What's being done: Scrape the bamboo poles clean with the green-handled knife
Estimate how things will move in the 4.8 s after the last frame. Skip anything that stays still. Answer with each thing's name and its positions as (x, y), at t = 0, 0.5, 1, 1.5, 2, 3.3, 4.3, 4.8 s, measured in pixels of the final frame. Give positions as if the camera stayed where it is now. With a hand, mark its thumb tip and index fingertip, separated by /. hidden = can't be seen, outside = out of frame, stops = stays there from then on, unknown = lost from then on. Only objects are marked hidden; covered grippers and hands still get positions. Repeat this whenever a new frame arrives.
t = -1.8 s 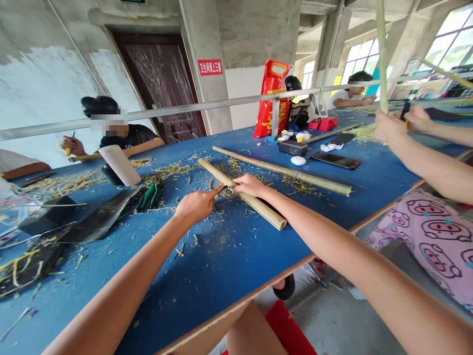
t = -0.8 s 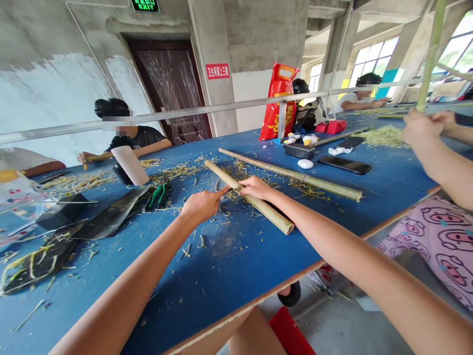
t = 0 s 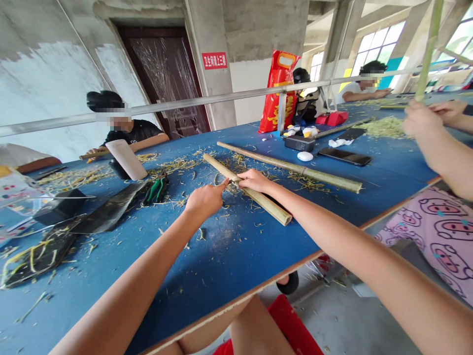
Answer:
green-handled knife: (225, 184) (227, 186) (225, 184) (222, 186) (216, 187) (224, 184) stops
left hand: (218, 194)/(227, 179) (220, 195)/(228, 182) (220, 193)/(229, 184) (217, 193)/(228, 184) (218, 182)/(220, 182) (221, 181)/(219, 191) stops
right hand: (239, 185)/(236, 186) (237, 187)/(237, 188) (237, 188)/(235, 188) (238, 189)/(232, 188) (237, 190)/(232, 171) (239, 188)/(228, 176) (240, 186)/(232, 180) (240, 187)/(232, 181)

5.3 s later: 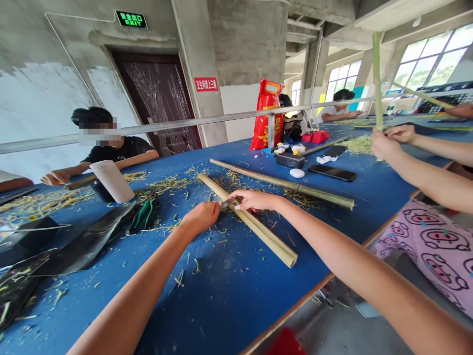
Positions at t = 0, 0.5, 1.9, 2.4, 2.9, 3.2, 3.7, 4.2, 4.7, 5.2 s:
short scraped bamboo pole: (244, 215) (245, 216) (236, 159) (214, 188) (211, 177) (211, 183) (215, 190) (216, 193) (216, 193) (211, 188)
green-handled knife: (220, 206) (221, 207) hidden (164, 164) (166, 169) (171, 171) (172, 172) (174, 170) (171, 170) (170, 167)
right hand: (237, 209)/(228, 202) (236, 212)/(230, 192) (222, 170)/(219, 166) (192, 173)/(194, 164) (175, 159)/(186, 157) (173, 163)/(184, 165) (172, 165)/(184, 163) (177, 165)/(182, 164) (177, 162)/(187, 164) (165, 161)/(180, 157)

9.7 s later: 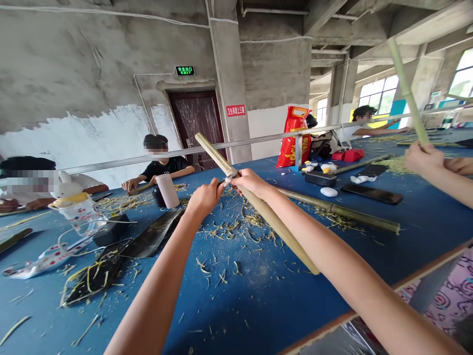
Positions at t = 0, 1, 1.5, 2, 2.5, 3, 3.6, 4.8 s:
green-handled knife: (221, 184) (224, 186) (221, 181) (221, 180) (220, 180) (218, 175) (225, 173) (225, 190)
left hand: (225, 186)/(218, 188) (228, 187)/(219, 188) (227, 183)/(216, 185) (227, 181)/(217, 183) (226, 182)/(215, 184) (223, 177)/(215, 183) (225, 174)/(223, 189) (231, 185)/(227, 195)
right hand: (226, 182)/(230, 182) (224, 179)/(233, 179) (222, 176)/(231, 180) (225, 172)/(234, 174) (224, 176)/(235, 177) (225, 174)/(238, 177) (225, 173)/(238, 166) (225, 169)/(233, 169)

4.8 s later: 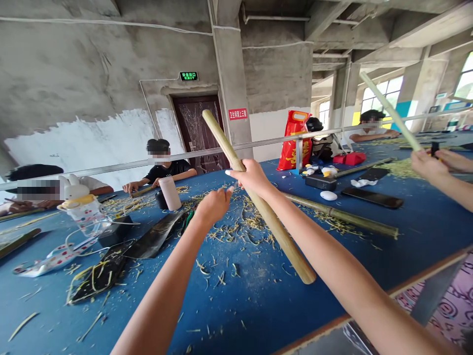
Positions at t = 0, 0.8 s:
short scraped bamboo pole: (255, 195) (262, 213)
green-handled knife: (225, 192) (206, 222)
left hand: (232, 188)/(228, 198) (227, 198)/(221, 203)
right hand: (225, 172)/(233, 172) (240, 194)/(241, 192)

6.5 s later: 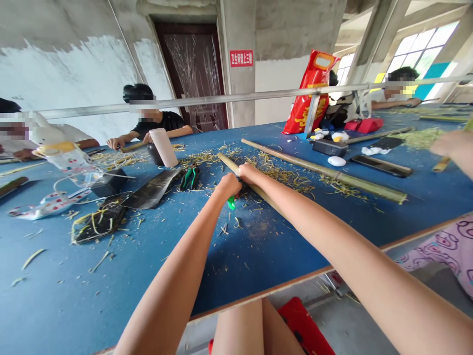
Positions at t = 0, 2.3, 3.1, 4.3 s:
short scraped bamboo pole: (255, 186) (284, 59) (280, 91) (231, 118)
green-handled knife: (231, 201) (209, 191) stops
black sandpaper sheet with tan back: (154, 188) hidden (209, 132) (158, 143)
right hand: (236, 176)/(239, 174) (268, 75)/(272, 71) (298, 54)/(292, 65) (343, 39)/(339, 61)

